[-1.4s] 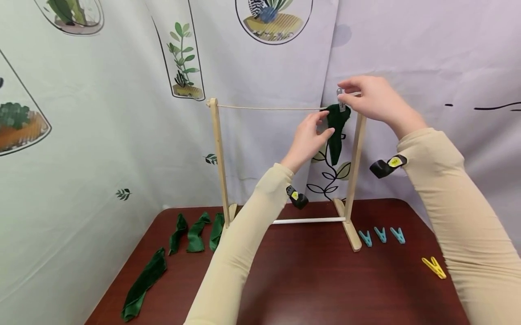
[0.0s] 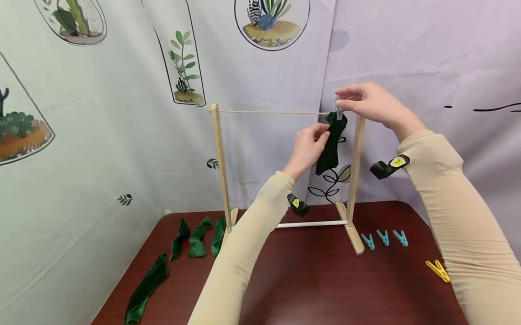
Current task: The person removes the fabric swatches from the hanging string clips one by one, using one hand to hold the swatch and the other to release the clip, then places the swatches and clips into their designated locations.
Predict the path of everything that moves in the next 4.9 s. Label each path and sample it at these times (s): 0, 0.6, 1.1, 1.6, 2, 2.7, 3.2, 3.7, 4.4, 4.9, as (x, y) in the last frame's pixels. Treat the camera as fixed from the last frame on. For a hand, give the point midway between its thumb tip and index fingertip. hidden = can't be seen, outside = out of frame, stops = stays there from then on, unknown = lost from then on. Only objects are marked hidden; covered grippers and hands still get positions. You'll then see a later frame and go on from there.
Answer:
dark green fabric swatch: (332, 144) (336, 145) (335, 146) (337, 146) (333, 146) (318, 150) (283, 149) (223, 159) (161, 185) (157, 218)
clear plastic clip: (339, 109) (342, 109) (345, 96) (350, 88) (342, 96) (349, 104) (360, 112) (378, 121) (397, 140) (401, 168)
left hand: (329, 128) (334, 127) (332, 129) (333, 129) (330, 130) (313, 134) (275, 132) (214, 139) (153, 164) (150, 197)
right hand: (334, 93) (337, 95) (343, 82) (350, 71) (341, 80) (348, 87) (360, 97) (379, 109) (401, 130) (403, 161)

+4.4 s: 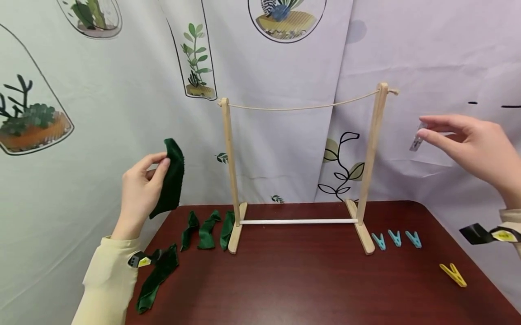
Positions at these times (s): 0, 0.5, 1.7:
dark green fabric swatch: (171, 179) (166, 211) (177, 274)
clear plastic clip: (418, 138) (421, 168) (425, 238)
left hand: (163, 158) (160, 191) (181, 256)
right hand: (422, 127) (424, 161) (423, 229)

